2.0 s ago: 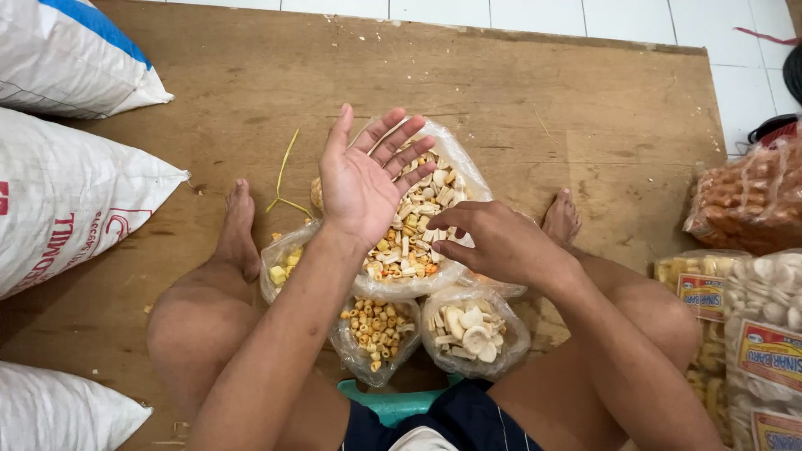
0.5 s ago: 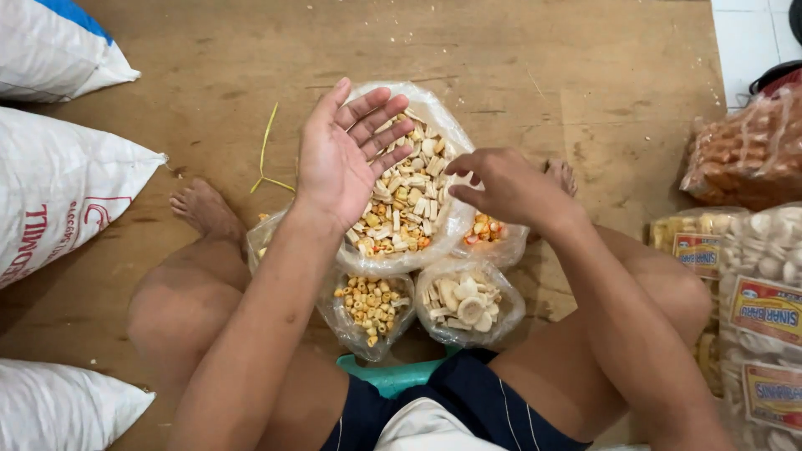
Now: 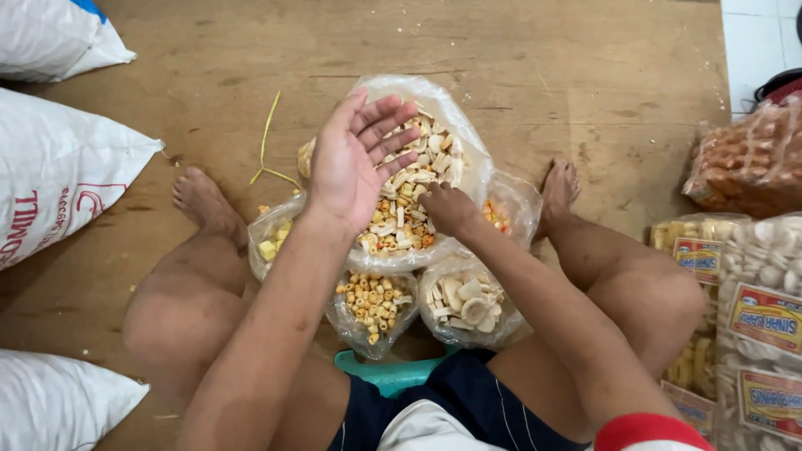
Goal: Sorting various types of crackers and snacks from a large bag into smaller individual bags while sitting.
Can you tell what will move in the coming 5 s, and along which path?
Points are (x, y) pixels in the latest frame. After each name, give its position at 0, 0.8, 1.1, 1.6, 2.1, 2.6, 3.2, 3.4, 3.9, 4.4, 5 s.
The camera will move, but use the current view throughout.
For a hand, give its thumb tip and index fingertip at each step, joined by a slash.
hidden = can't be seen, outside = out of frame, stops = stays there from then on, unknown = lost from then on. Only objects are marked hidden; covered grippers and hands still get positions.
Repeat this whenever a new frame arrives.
small bunch of white cracker pieces: hidden hidden hidden hidden hidden hidden (511, 141) (487, 140) (477, 136) (506, 217) hidden
left hand: (363, 93)/(398, 100) (370, 84)/(446, 97) (340, 113)/(462, 221) (318, 125)/(435, 271) (400, 156)/(405, 300) (387, 122)/(435, 272) (477, 151)/(458, 112) (481, 156)/(466, 123) (471, 150)/(453, 119) (475, 228)/(459, 190) (451, 320)/(441, 300)
right hand: (438, 213)/(421, 200) (435, 217)/(419, 206) (417, 186)/(409, 183) (412, 209)/(414, 209) (426, 222)/(422, 215) (417, 201)/(413, 186) (501, 154)/(513, 129) (481, 149)/(491, 122) (475, 153)/(480, 121) (491, 243)/(486, 217) (504, 302)/(503, 284)

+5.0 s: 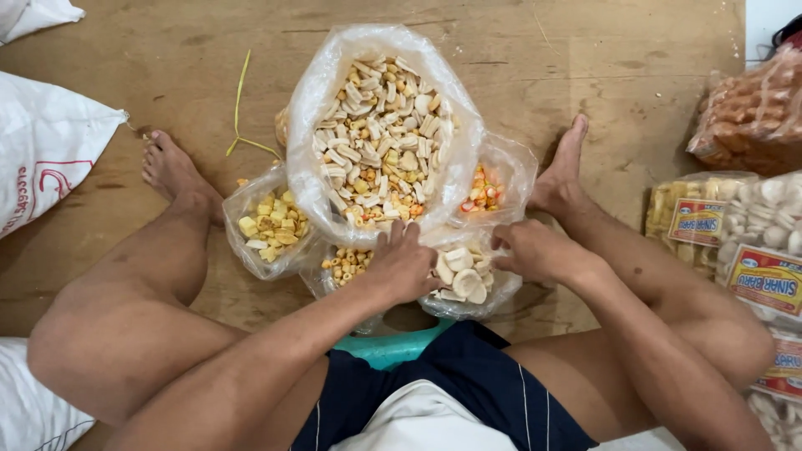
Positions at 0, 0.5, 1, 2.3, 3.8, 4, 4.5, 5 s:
handful of white cracker sticks: hidden hidden hidden hidden hidden hidden (387, 143) (426, 136)
left hand: (440, 291)/(430, 270) (437, 296)/(416, 284) (442, 278)/(421, 278) (367, 186)/(347, 163) (375, 192)/(356, 170) (375, 191)/(356, 171) (375, 145)/(374, 94) (435, 109)/(445, 101)
right hand: (495, 270)/(495, 252) (610, 96)/(551, 121) (479, 273)/(506, 257) (401, 161)/(394, 143) (379, 167)/(382, 161) (384, 164)/(385, 157) (396, 159)/(393, 148) (433, 160)/(428, 141)

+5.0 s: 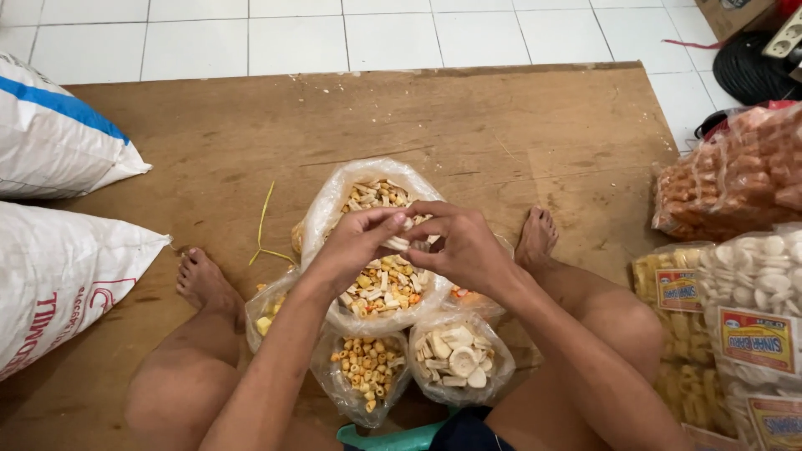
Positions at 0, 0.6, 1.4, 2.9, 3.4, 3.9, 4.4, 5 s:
handful of white cracker sticks: (402, 234) (400, 225) (356, 220) (453, 357) hidden hidden hidden hidden
left hand: (405, 215)/(414, 209) (401, 218)/(404, 202) (358, 217)/(361, 198) (454, 378)/(457, 344) (430, 331)/(437, 314) (375, 254)/(375, 238) (356, 231)/(353, 222) (334, 227)/(327, 223)
right hand: (409, 251)/(404, 238) (408, 242)/(402, 228) (387, 323)/(379, 317) (472, 380)/(474, 364) (445, 315)/(444, 301) (394, 274)/(389, 257) (368, 272)/(381, 251) (351, 290)/(360, 275)

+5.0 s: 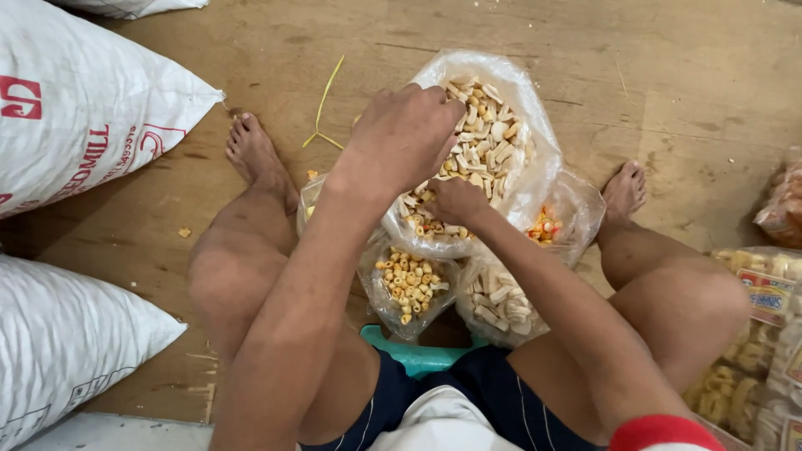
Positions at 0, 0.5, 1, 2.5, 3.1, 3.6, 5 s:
yellow snack pieces: hidden (516, 265) (549, 224) hidden hidden hidden hidden
left hand: (449, 130)/(441, 123) (442, 214)/(444, 204) (501, 201)/(491, 192) (409, 218)/(390, 183) (427, 199)/(434, 189) (430, 176)/(429, 174) (439, 169)/(436, 163)
right hand: (419, 203)/(430, 190) (521, 276)/(516, 263) (546, 244)/(544, 218) (434, 225)/(432, 212) (455, 221)/(461, 209) (467, 247)/(471, 231) (490, 215)/(508, 212)

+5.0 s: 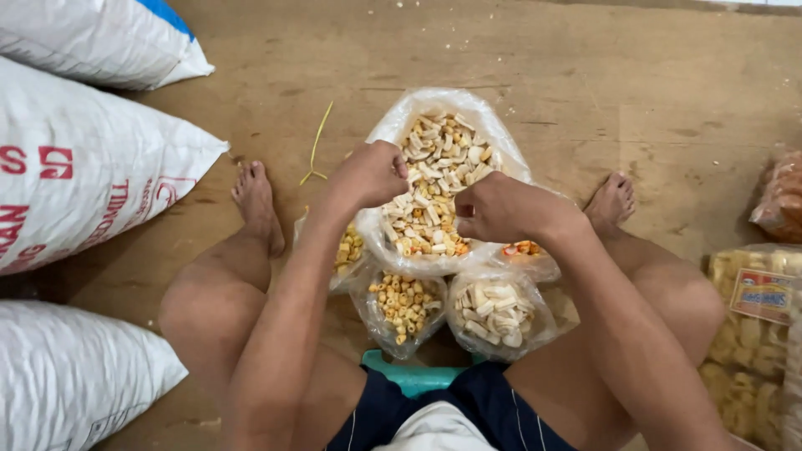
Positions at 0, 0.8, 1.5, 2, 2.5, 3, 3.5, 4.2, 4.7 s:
left hand: (405, 191)/(403, 187) (360, 216)/(340, 210) (338, 255)/(343, 256) (344, 272)/(346, 259) (457, 349)/(470, 301) (410, 235)/(412, 169) (393, 219)/(387, 181) (392, 216)/(382, 183) (393, 211)/(383, 181)
right hand: (450, 228)/(471, 225) (383, 249)/(383, 244) (498, 337)/(505, 328) (502, 318)/(508, 312) (522, 280)/(519, 269) (448, 245)/(439, 236) (411, 225)/(422, 219) (392, 220)/(393, 202) (407, 206)/(405, 207)

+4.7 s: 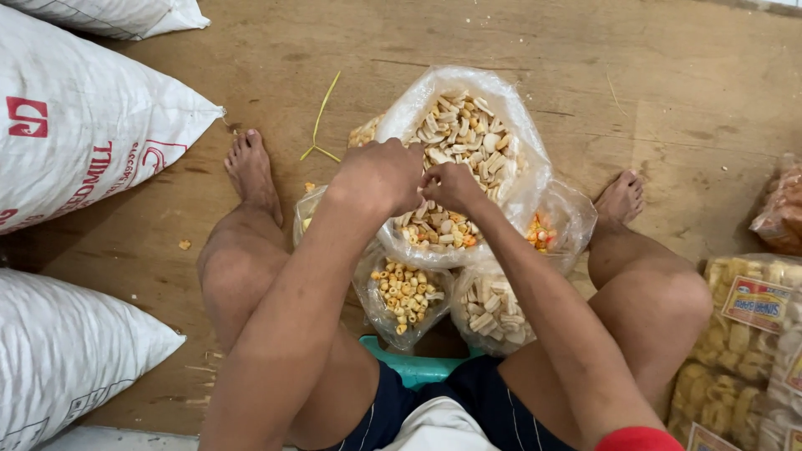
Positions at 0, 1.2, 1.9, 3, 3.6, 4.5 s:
few pale cracker sticks: hidden (515, 163) (542, 183) (515, 172) hidden hidden
left hand: (416, 201)/(406, 168) (517, 184)/(504, 165) (391, 219)/(343, 192) (532, 224)/(512, 142) (412, 217)/(432, 194) (385, 209)/(399, 207)
right hand: (420, 194)/(417, 194) (527, 182)/(529, 160) (542, 216)/(529, 156) (514, 202)/(516, 131) (542, 144)/outside (572, 165)/(616, 18)

